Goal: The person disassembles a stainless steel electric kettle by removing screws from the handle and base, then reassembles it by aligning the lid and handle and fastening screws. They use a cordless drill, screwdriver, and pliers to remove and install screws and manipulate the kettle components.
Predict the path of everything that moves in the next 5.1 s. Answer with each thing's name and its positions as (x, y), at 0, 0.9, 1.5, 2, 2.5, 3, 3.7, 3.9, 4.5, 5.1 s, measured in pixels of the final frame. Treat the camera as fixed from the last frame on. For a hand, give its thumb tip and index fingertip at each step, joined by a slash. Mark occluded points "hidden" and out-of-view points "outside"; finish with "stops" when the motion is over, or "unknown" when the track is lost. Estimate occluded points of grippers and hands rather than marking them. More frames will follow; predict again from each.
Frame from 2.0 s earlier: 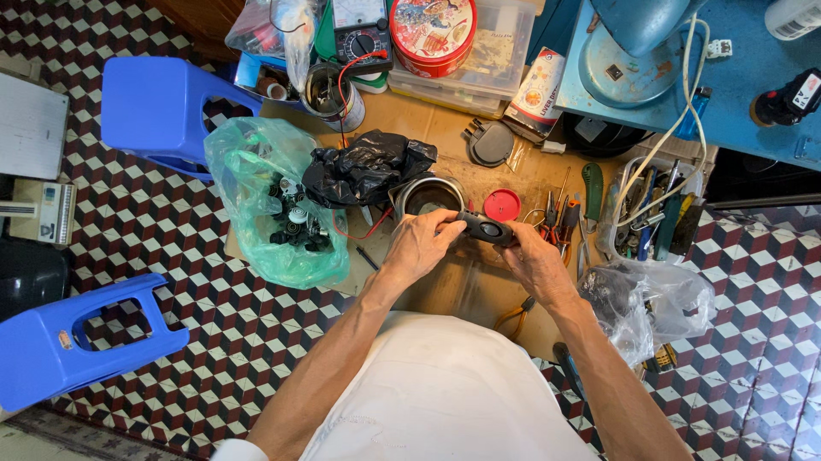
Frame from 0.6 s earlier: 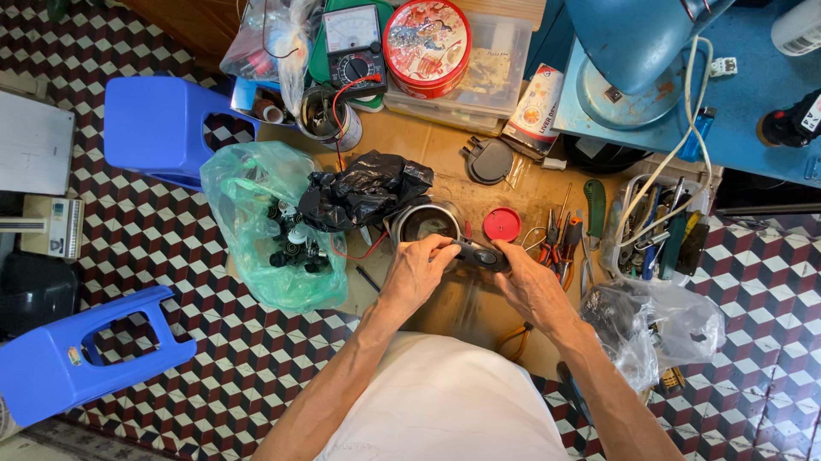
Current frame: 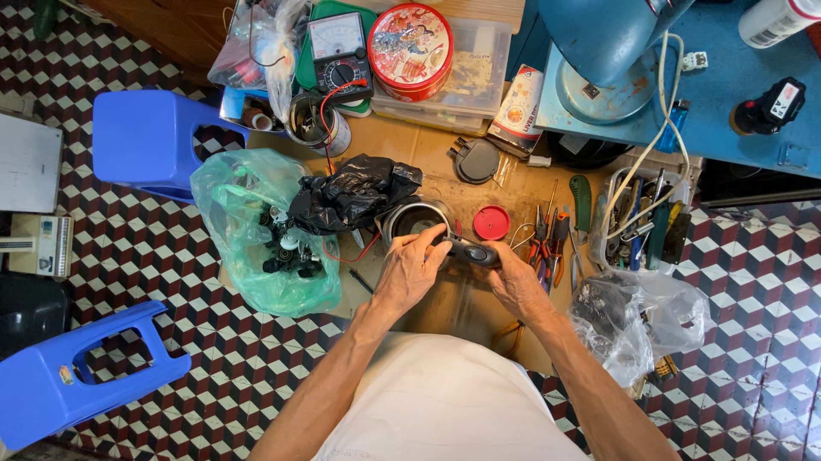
clear plastic bag: (635, 320) (635, 320) (635, 320) (635, 320) (635, 320) (635, 320) (644, 329) (632, 323) (601, 201) (583, 189)
purple-handled screwdriver: (538, 256) (538, 256) (538, 256) (538, 256) (538, 256) (538, 256) (538, 256) (538, 256) (538, 256) (549, 289)
left hand: (446, 247)/(442, 228) (451, 246)/(442, 239) (454, 252)/(442, 240) (428, 246)/(423, 226) (433, 255)/(435, 234) (419, 259)/(423, 241) (527, 347)/(541, 319) (559, 362)/(574, 300) (594, 238)/(589, 195) (523, 282)/(519, 267)
right hand: (490, 271)/(485, 247) (472, 281)/(480, 252) (489, 222)/(498, 219) (528, 247)/(524, 245) (521, 252)/(518, 249) (510, 243)/(514, 244) (629, 348)/(680, 353) (630, 349)/(635, 338) (649, 392)/(654, 388) (524, 300)/(543, 294)

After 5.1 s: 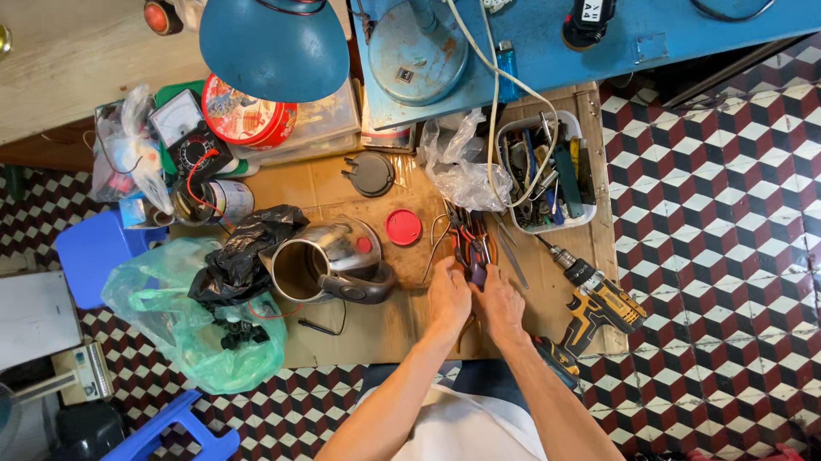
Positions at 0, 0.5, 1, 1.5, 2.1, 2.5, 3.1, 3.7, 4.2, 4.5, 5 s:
purple-handled screwdriver: (476, 266) (498, 273) (511, 270) (515, 281) (562, 343) (368, 429) (316, 412) (334, 431) (354, 417) (350, 384) (376, 331)
small metal screw: hidden hidden hidden hidden (437, 304) (337, 316) (311, 325) (333, 325) (350, 313) (351, 301) (361, 271)
left hand: (456, 266)/(450, 252) (407, 225)/(388, 221) (402, 218)/(391, 217) (397, 205)/(396, 211) (408, 297)/(418, 286) (310, 322)/(336, 326) (290, 319)/(311, 327) (315, 318)/(336, 329) (333, 308)/(358, 315) (330, 304)/(356, 299) (308, 278)/(324, 266)
right hand: (469, 282)/(488, 269) (505, 296)/(518, 287) (515, 286)/(524, 269) (502, 283)/(504, 270) (537, 300)/(515, 305) (365, 354)/(382, 338) (332, 347)/(349, 333) (349, 351)/(364, 344) (359, 339)/(371, 337) (354, 317)/(364, 311) (380, 282)/(392, 279)

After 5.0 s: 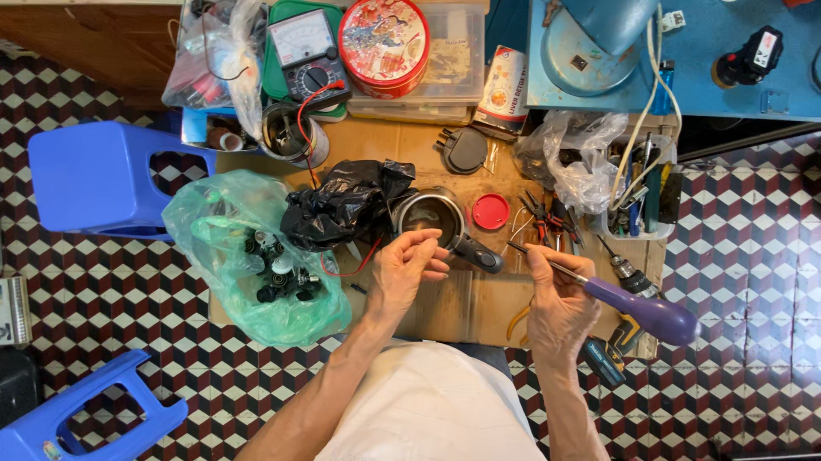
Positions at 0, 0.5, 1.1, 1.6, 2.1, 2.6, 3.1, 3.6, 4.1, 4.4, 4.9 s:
purple-handled screwdriver: (609, 293) (565, 231) (548, 215) (546, 199) stops
small metal screw: (511, 243) (506, 220) hidden hidden hidden hidden hidden hidden hidden hidden hidden
left hand: (430, 241)/(437, 233) (458, 249)/(448, 235) (464, 254)/(454, 244) (462, 252)/(453, 242) (462, 254)/(456, 244) (459, 253)/(456, 243) (460, 249)/(461, 240) stops
right hand: (534, 256)/(544, 255) (519, 224)/(520, 220) (537, 248)/(542, 255) (480, 209)/(485, 203) (486, 221)/(487, 215) (486, 216)/(494, 214) (503, 230)/(499, 224) (478, 235)/(477, 236) stops

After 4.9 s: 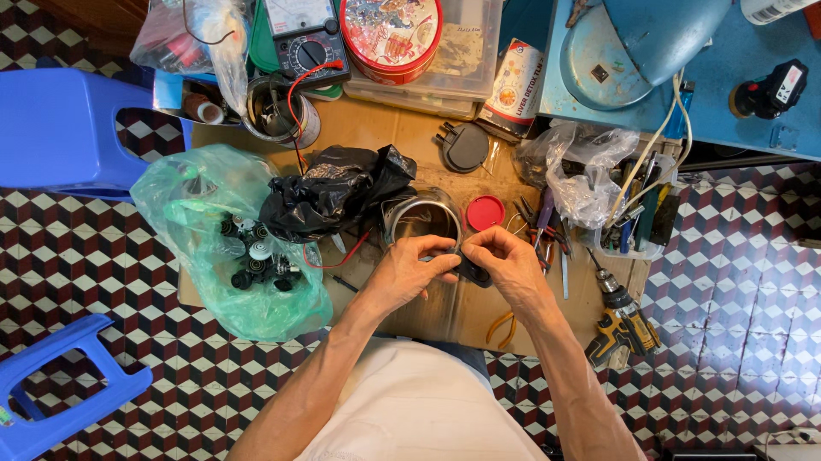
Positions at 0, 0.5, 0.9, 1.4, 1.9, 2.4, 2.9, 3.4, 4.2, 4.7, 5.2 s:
stainless steel electric kettle: (425, 223) (425, 223) (424, 224) (424, 224) (425, 226) (426, 228) (425, 227) (424, 225) (431, 229) (432, 242) (438, 252)
left hand: (454, 259)/(457, 249) (453, 260)/(456, 250) (454, 261)/(456, 249) (454, 261)/(456, 250) (453, 263)/(456, 251) (451, 263)/(452, 247) (448, 265)/(447, 251) (448, 265)/(447, 251) (452, 262)/(445, 263) (465, 250)/(460, 256) (467, 252)/(464, 259)
right hand: (471, 247)/(469, 249) (479, 245)/(468, 250) (472, 249)/(468, 251) (474, 251)/(468, 250) (464, 254)/(467, 254) (502, 239)/(487, 240) (477, 215)/(477, 202) (478, 218)/(476, 211) (509, 301)/(505, 293) (525, 257)/(521, 248) (491, 262)/(489, 256)

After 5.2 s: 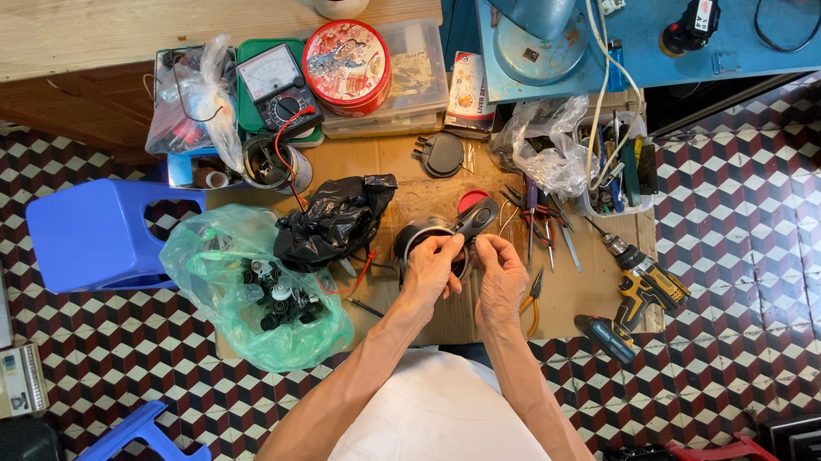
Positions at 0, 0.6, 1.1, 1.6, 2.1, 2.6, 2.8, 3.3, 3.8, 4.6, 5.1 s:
yellow and black cordless drill: (647, 282) (647, 282) (647, 282) (647, 282) (647, 282) (647, 282) (647, 282) (638, 281) (707, 312) (634, 249) (626, 242)
left hand: (457, 238)/(459, 247) (457, 236)/(462, 247) (458, 238)/(461, 249) (457, 239)/(464, 251) (457, 239)/(462, 250) (456, 237)/(460, 248) (456, 238)/(457, 245) (456, 238)/(450, 243) (439, 227)/(444, 235) (452, 221)/(451, 224) (451, 220)/(451, 224)
right hand: (483, 242)/(480, 239) (474, 246)/(476, 243) (479, 247)/(478, 244) (475, 247)/(478, 246) (473, 244)/(475, 246) (514, 264)/(496, 260) (631, 309)/(617, 305) (615, 290)/(621, 290) (666, 343)/(666, 345) (605, 289)/(603, 268) (598, 281)/(597, 264)

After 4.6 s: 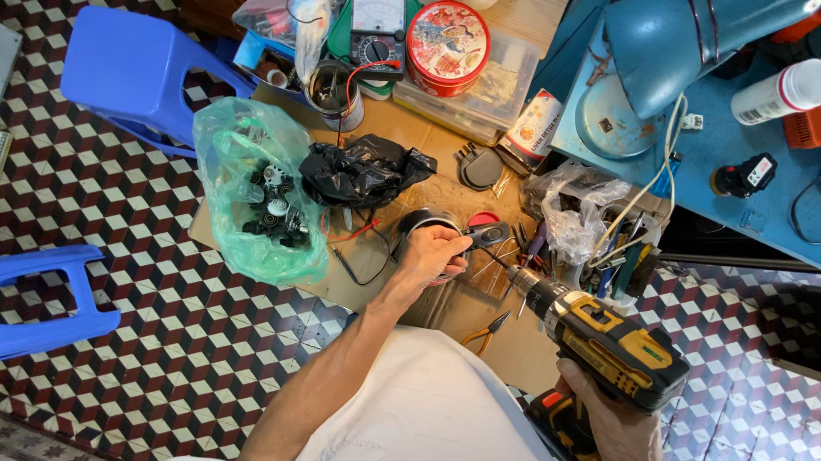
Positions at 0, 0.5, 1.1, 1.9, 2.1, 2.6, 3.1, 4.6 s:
yellow and black cordless drill: (605, 346) (601, 337) (596, 332) (592, 296) (614, 273) (603, 279) (578, 264) (575, 263)
right hand: (566, 365)/(573, 347) (563, 356)/(569, 342) (560, 350)/(568, 337) (563, 332)/(574, 306) (581, 298)/(578, 281) (570, 314)/(579, 294) (543, 305)/(554, 276) (539, 303)/(553, 287)

